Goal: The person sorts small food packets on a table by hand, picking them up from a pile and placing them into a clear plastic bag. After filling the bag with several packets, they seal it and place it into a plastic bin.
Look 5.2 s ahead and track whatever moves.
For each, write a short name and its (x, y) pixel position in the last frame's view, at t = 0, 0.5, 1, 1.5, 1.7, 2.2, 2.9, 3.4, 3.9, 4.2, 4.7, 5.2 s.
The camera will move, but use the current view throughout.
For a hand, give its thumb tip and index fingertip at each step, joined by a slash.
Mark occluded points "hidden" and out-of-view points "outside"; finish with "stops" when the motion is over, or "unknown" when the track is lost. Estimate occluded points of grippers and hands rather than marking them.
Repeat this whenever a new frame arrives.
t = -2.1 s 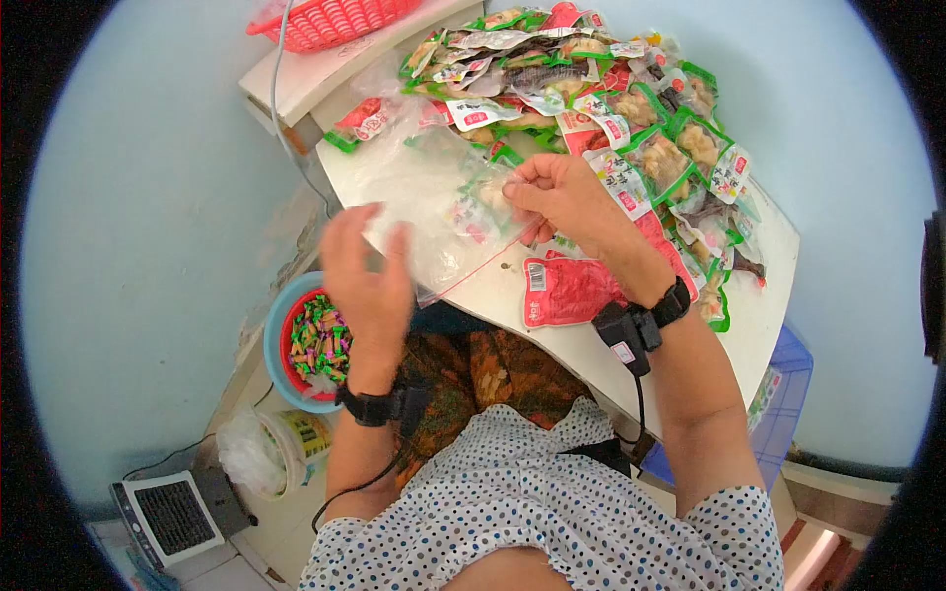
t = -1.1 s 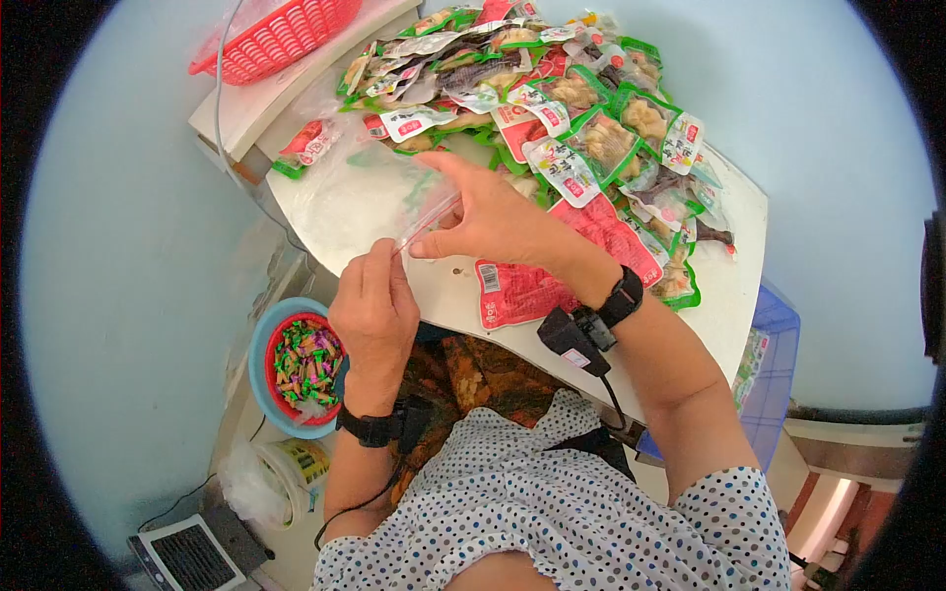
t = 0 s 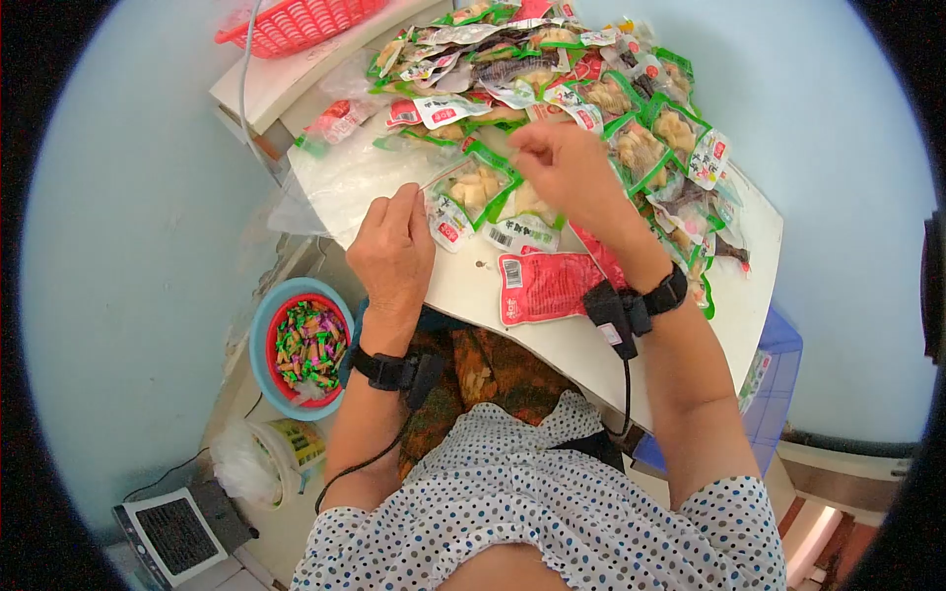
green-edged snack packet: (466, 194) (448, 195) (464, 199) (467, 172) (462, 143) (491, 167) (495, 168) (510, 161) (505, 183) stops
dark duck leg packet: (692, 204) (692, 204) (692, 204) (692, 204) (692, 204) (692, 204) (692, 204) (692, 204) (692, 204) (692, 204) (681, 216) (731, 249)
left hand: (417, 197)/(415, 188) (385, 189)/(382, 185) (392, 188)/(390, 184) (395, 187)/(390, 185) (394, 188)/(388, 185) (393, 189)/(388, 185) (393, 191)/(390, 189) (394, 193)/(389, 189) (393, 193)/(389, 188) (397, 194)/(391, 187) (398, 199)/(397, 193) (401, 197)/(398, 189)
right hand: (518, 158)/(519, 144) (484, 211)/(470, 169) (483, 222)/(471, 184) (488, 197)/(481, 178) (483, 171)/(492, 163) (507, 163)/(522, 172) (512, 163)/(530, 163) (533, 149)/(551, 140) (625, 111)/(630, 110) (722, 206)/(713, 216) (701, 207)/(682, 217) (756, 278)/(751, 271)

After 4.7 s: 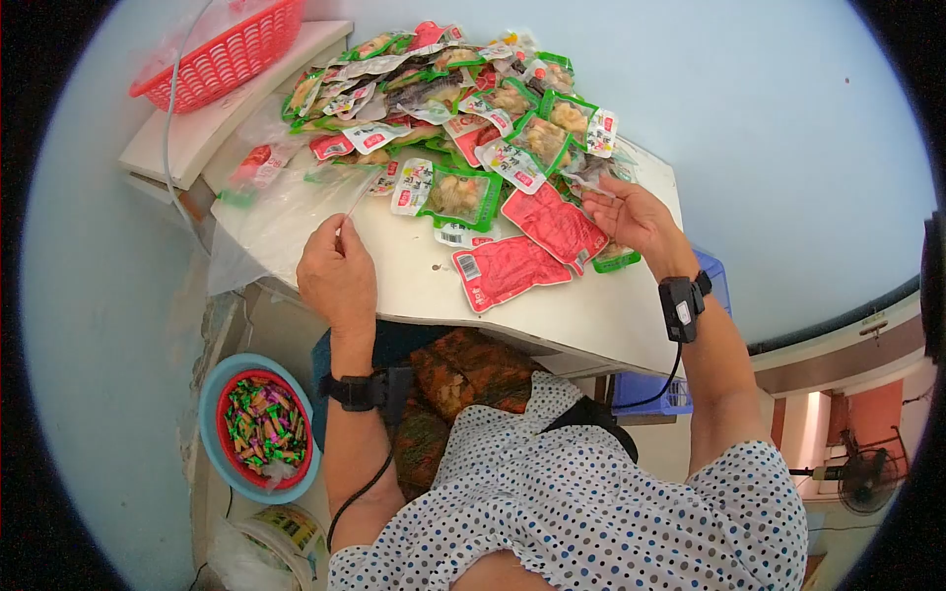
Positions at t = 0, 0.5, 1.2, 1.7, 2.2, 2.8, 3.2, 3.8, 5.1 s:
clear plastic zip bag: (288, 219) (293, 218) (339, 219) (378, 208) (362, 202) (379, 200) (406, 203) (460, 210) (423, 226)
dark duck leg packet: (591, 185) (640, 198) (539, 218) (502, 230) (525, 213) (539, 239) (548, 236) (472, 236) (401, 238)
left hand: (345, 225)/(341, 221) (349, 221)/(342, 216) (399, 227)/(390, 221) (444, 230)/(437, 220) (414, 214)/(413, 212) (430, 231)/(426, 212) (451, 238)/(449, 216) (485, 241)/(486, 220) (473, 248)/(474, 229)
right hand: (606, 173)/(591, 186) (669, 213)/(662, 210) (606, 211)/(586, 198) (558, 218)/(534, 207) (595, 213)/(569, 195) (607, 211)/(583, 198) (601, 217)/(581, 209) (507, 253)/(492, 233) (490, 267)/(485, 261)

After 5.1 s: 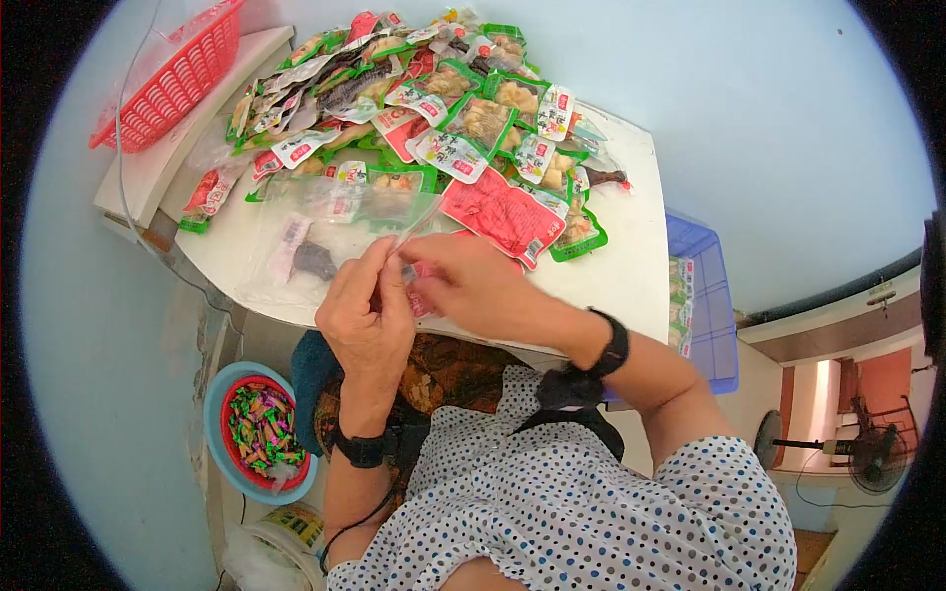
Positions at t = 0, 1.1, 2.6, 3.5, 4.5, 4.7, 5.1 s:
clear plastic zip bag: (333, 244) (340, 238) (306, 254) (317, 247) (318, 250) (317, 247) (309, 253)
dark duck leg packet: (315, 259) (314, 260) (286, 274) (297, 265) (296, 271) (298, 270) (298, 285)
dark duck leg packet: (602, 177) (608, 180) (480, 239) (474, 230) (341, 214) (333, 216) (320, 233)
left hand: (389, 260)/(388, 239) (396, 258)/(393, 240) (378, 247)/(369, 224) (390, 256)/(382, 235) stops
right hand: (410, 278)/(408, 270) (640, 167)/(640, 171) (559, 235)/(541, 201) (535, 224)/(533, 216) (400, 228)/(388, 207) (395, 230)/(384, 214) (391, 240)/(380, 237)

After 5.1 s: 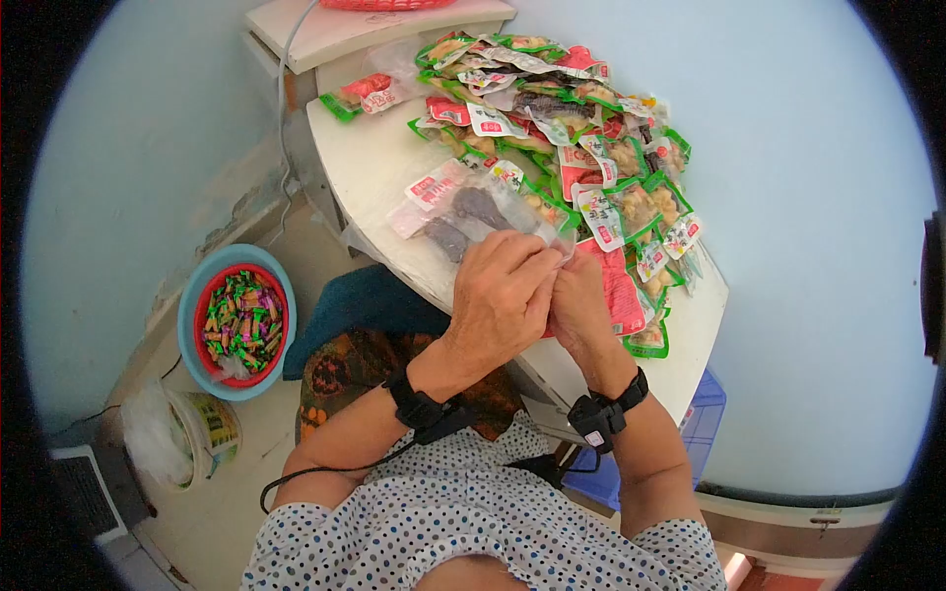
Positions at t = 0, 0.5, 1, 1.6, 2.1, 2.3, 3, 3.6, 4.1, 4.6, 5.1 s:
clear plastic zip bag: (473, 219) (475, 222) (487, 227) (488, 234) (476, 225) (480, 225) (483, 228) (475, 233) (467, 235) (456, 231) (460, 231)
dark duck leg packet: (442, 236) (440, 238) (446, 239) (448, 242) (441, 240) (441, 243) (443, 244) (440, 246) (437, 247) (403, 235) (424, 240)
dark duck leg packet: (475, 205) (474, 206) (475, 210) (486, 208) (475, 207) (475, 206) (479, 207) (473, 209) (471, 212) (451, 189) (464, 205)
dark duck leg packet: (655, 157) (655, 157) (655, 157) (655, 157) (655, 157) (657, 152) (723, 182) (616, 304) (583, 309) (466, 238) (442, 228)
right hand: (533, 255)/(524, 246) (530, 262)/(522, 246) (534, 260)/(529, 242) (542, 265)/(534, 267) (671, 171)/(680, 156) (657, 162)/(671, 146) (762, 184)/(762, 187) (685, 334)/(681, 302) (625, 324)/(621, 304) (570, 278)/(560, 264) (528, 281)/(520, 274)

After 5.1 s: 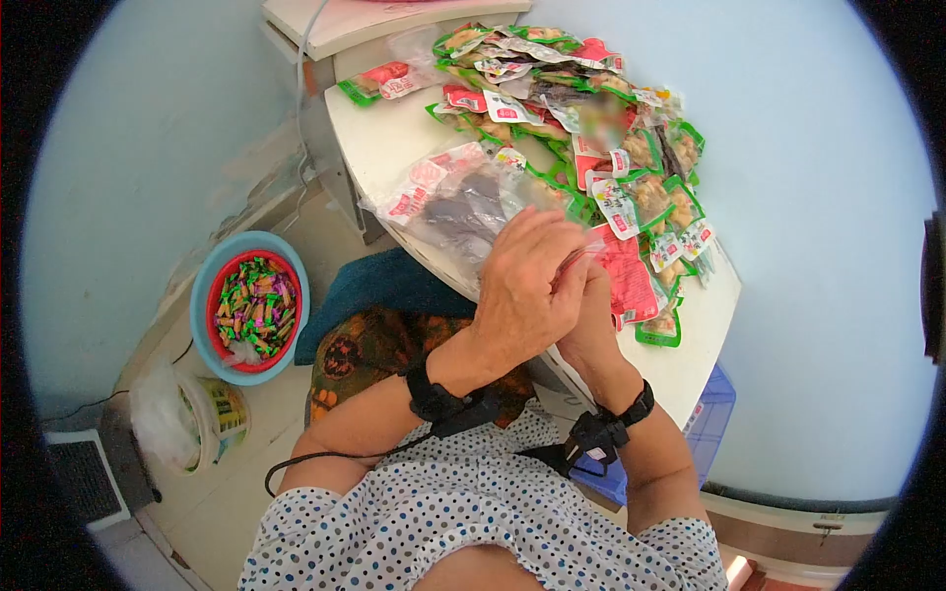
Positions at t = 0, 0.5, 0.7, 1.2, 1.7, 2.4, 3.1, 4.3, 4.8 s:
clear plastic zip bag: (476, 210) (480, 211) (484, 212) (490, 211) (491, 207) (495, 205) (495, 210) (492, 212) (486, 211)
dark duck leg packet: (440, 219) (440, 213) (446, 211) (453, 208) (456, 206) (459, 203) (456, 207) (454, 207) (444, 209)
dark duck leg packet: (480, 185) (483, 190) (490, 191) (496, 192) (499, 190) (502, 189) (499, 194) (497, 191) (481, 167)
dark duck leg packet: (458, 210) (456, 206) (469, 206) (479, 205) (481, 201) (485, 198) (481, 205) (479, 207) (466, 208)
dark duck leg packet: (668, 152) (668, 152) (668, 152) (668, 152) (668, 152) (653, 145) (717, 164) (600, 288) (517, 209)
left hand: (579, 256)/(580, 238) (584, 257)/(583, 240) (575, 254)/(576, 239) (562, 268)/(563, 252) (564, 272)/(568, 255) (566, 273)/(574, 248) (566, 269)/(571, 247) (581, 260)/(583, 245) (583, 267)/(583, 250)
right hand: (543, 263)/(535, 256) (538, 265)/(537, 272) (535, 268)/(529, 270) (657, 218)/(645, 221) (672, 143)/(682, 125) (652, 137)/(645, 115) (740, 145)/(745, 127) (651, 312)/(624, 286) (604, 267)/(581, 249)

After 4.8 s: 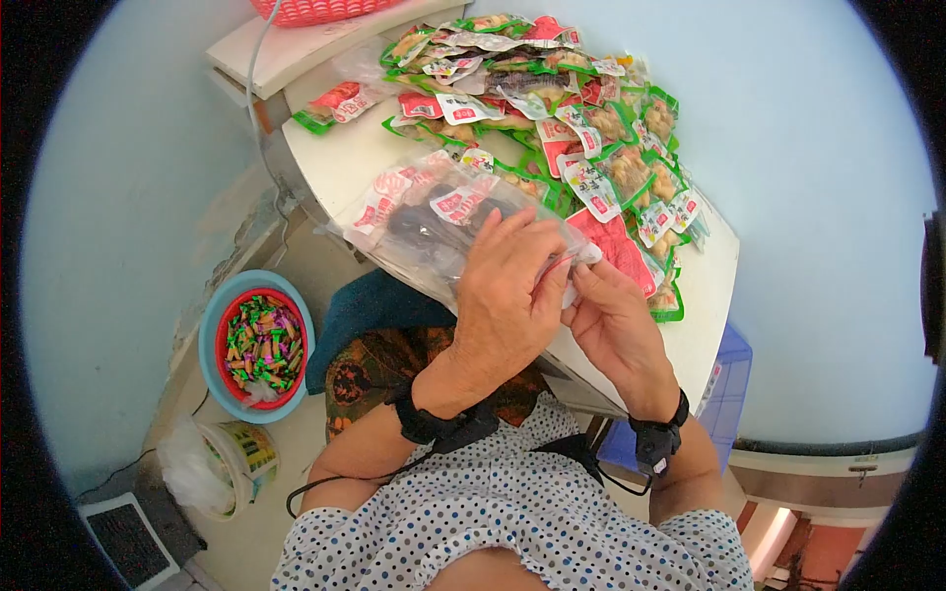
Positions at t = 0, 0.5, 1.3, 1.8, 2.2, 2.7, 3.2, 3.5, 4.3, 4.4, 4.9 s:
clear plastic zip bag: (451, 225) (439, 221) (466, 233) (470, 236) (478, 235) (488, 223) (523, 201) (529, 188) (585, 200) (586, 185) (605, 185)
dark duck leg packet: (408, 230) (398, 226) (420, 234) (425, 242) (439, 247) (460, 259) (495, 278) (499, 264) (542, 245) (549, 256) (563, 255)
dark duck leg packet: (438, 180) hidden hidden hidden hidden hidden (567, 244) (582, 223) hidden hidden hidden
dark duck leg packet: (424, 229) (414, 219) (439, 229) (442, 235) (451, 235) (449, 225) (542, 247) (556, 234) (588, 238) (593, 232) (607, 223)
dark duck leg packet: (485, 214) (459, 195) (479, 199) (484, 205) (491, 196) (515, 195) (610, 203) (613, 187) (679, 213) (681, 202) (696, 190)
left hand: (561, 263)/(558, 246) (555, 262)/(555, 244) (557, 314)/(559, 283) (508, 353)/(523, 331) (486, 341)/(490, 328) (416, 282)/(414, 268) (344, 145)/(337, 119) (364, 135)/(366, 99) (587, 119)/(572, 88) (575, 103)/(549, 91) (592, 100)/(575, 86)
right hand: (585, 258)/(558, 242) (545, 249)/(529, 236) (561, 257)/(563, 259) (575, 229)/(580, 221) (585, 225)/(577, 217) (593, 187)/(588, 181) (631, 91)/(610, 102) (629, 78)/(612, 98) (662, 91)/(640, 105) (668, 85)/(647, 97) (665, 88)/(647, 92)

